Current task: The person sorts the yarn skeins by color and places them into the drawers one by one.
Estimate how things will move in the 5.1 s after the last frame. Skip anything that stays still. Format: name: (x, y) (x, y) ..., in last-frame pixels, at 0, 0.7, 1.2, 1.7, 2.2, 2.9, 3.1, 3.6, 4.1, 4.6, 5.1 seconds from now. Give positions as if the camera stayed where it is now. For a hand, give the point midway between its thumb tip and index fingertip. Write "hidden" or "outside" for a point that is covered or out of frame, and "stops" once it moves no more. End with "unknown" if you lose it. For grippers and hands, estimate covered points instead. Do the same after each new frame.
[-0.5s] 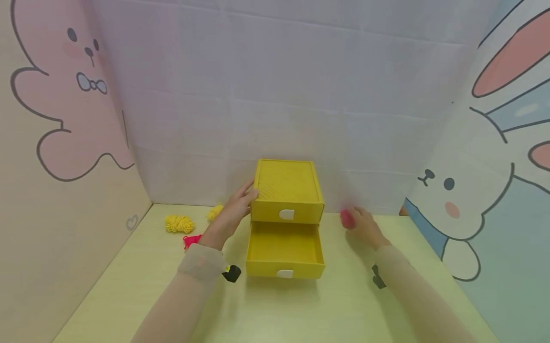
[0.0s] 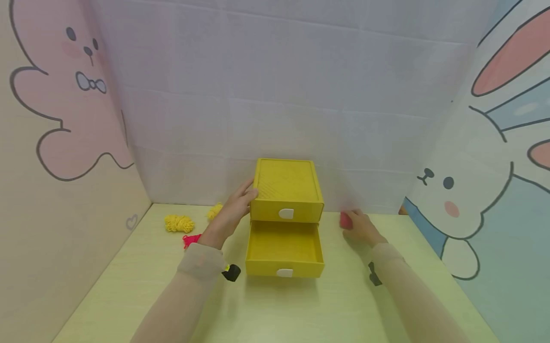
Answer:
pink yarn ball: (345, 220) (344, 227) (345, 235) (341, 235) (325, 236) (296, 240) (285, 243) (273, 246) (268, 247) stops
right hand: (343, 222) (342, 229) (340, 239) (336, 237) (318, 239) (289, 242) (278, 244) (266, 247) (261, 249) (264, 249) (282, 234)

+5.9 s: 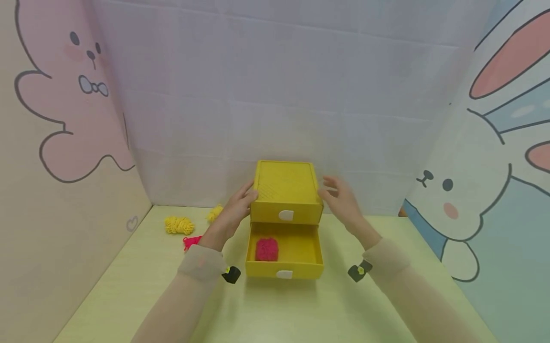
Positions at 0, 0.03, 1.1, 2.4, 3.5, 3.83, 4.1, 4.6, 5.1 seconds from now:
red yarn skein: (192, 242) (192, 242) (192, 242) (192, 242) (218, 236) (230, 226) (243, 227) (273, 235) (295, 244)
left hand: (254, 185) (254, 185) (255, 185) (220, 222) (214, 239) (223, 231) (235, 232) (266, 239) (291, 248)

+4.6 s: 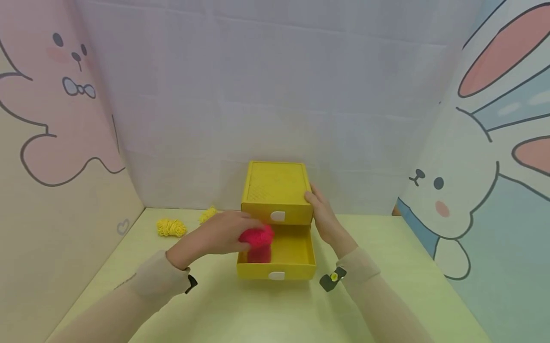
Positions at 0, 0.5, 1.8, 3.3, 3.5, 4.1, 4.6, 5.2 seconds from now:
red yarn skein: (256, 236) (281, 245) (288, 251) (277, 243) stops
left hand: (256, 240) (282, 249) (291, 252) (277, 253) (275, 261) (269, 284) (275, 283) (278, 276)

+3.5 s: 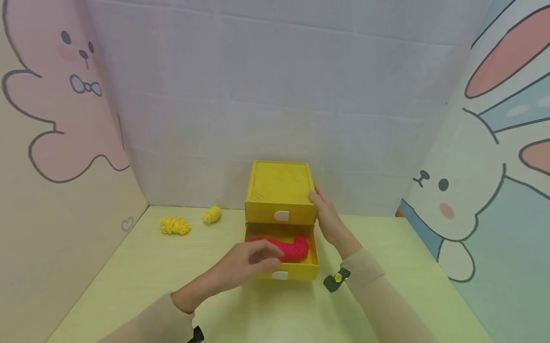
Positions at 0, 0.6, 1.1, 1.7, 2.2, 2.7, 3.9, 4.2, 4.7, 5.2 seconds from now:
yellow drawer with white handle: (280, 265) (280, 265) (280, 265) (280, 264) (280, 251) (281, 241) (280, 231) stops
left hand: (279, 260) (273, 283) (279, 282) (282, 275) (282, 262) (283, 249) (282, 237) stops

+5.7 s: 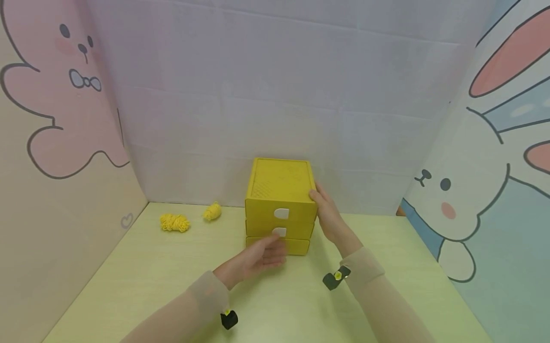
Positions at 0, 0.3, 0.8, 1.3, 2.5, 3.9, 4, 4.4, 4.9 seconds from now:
yellow drawer with white handle: (290, 247) (290, 247) (290, 247) (278, 246) (278, 250) (278, 263) (278, 264) (278, 269) (278, 270)
left hand: (280, 241) (279, 246) (279, 251) (279, 250) (279, 258) (280, 279) (280, 281) (281, 287) (281, 292)

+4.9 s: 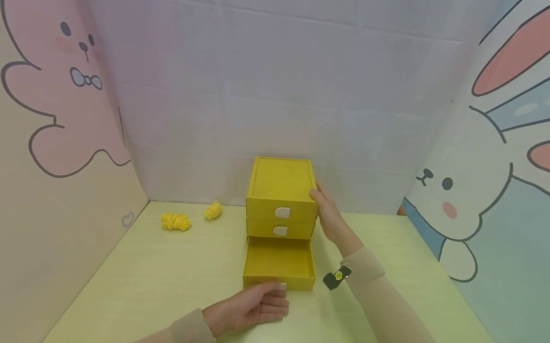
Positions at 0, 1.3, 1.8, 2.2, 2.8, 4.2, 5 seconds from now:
large yellow yarn skein: (175, 222) (175, 222) (175, 222) (175, 222) (180, 223) (219, 236) (274, 253)
left hand: (281, 291) (255, 251) (217, 234) (194, 223) (178, 224) (218, 239) (270, 254)

